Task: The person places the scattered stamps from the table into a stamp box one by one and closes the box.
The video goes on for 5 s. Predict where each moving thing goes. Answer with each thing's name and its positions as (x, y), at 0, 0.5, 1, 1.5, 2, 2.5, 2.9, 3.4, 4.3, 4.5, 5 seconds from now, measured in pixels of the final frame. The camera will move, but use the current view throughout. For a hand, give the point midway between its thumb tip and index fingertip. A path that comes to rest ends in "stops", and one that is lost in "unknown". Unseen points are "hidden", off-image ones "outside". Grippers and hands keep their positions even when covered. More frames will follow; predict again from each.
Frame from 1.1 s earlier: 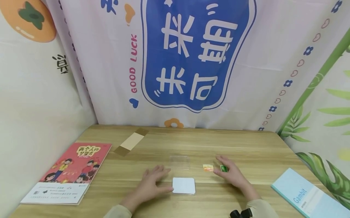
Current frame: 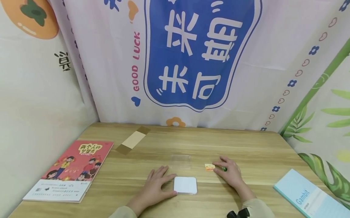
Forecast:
orange and yellow stamp: (210, 167) (210, 167) (210, 168) (210, 168) (210, 168) (211, 168) (211, 168) (211, 167) (203, 166) (202, 166) (198, 171)
right hand: (208, 166) (208, 166) (206, 166) (206, 167) (206, 168) (207, 168) (207, 168) (207, 168) (200, 166) (198, 166) (194, 169)

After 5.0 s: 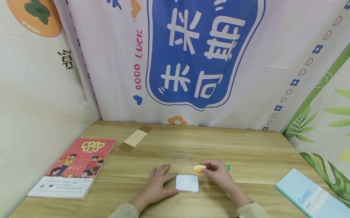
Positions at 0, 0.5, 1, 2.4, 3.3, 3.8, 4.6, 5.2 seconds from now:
orange and yellow stamp: (200, 170) (192, 174) (184, 181) stops
right hand: (196, 167) (188, 172) (181, 177) (178, 180) (197, 165) (222, 162) (224, 166) (225, 167)

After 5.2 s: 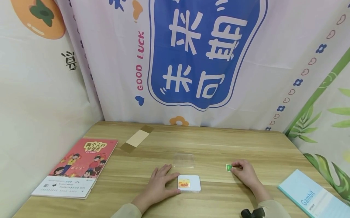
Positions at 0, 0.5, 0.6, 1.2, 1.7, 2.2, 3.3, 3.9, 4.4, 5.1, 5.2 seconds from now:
green stamp: (229, 168) (228, 169) (228, 168) (227, 166) (222, 165) (205, 172) (196, 183) stops
right hand: (227, 167) (226, 167) (226, 166) (224, 165) (218, 162) (201, 169) (192, 181) (192, 181) (195, 175) (192, 157) (190, 158)

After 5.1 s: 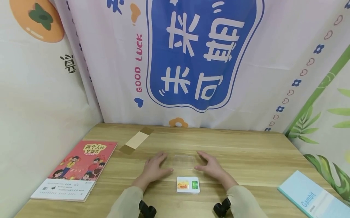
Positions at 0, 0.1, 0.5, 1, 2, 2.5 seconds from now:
clear plastic box lid: (184, 162) (184, 162) (183, 162) (182, 162) (188, 182) (188, 184)
left hand: (166, 161) (167, 161) (169, 162) (169, 162) (173, 181) (174, 184)
right hand: (191, 159) (189, 160) (187, 162) (187, 161) (193, 181) (193, 184)

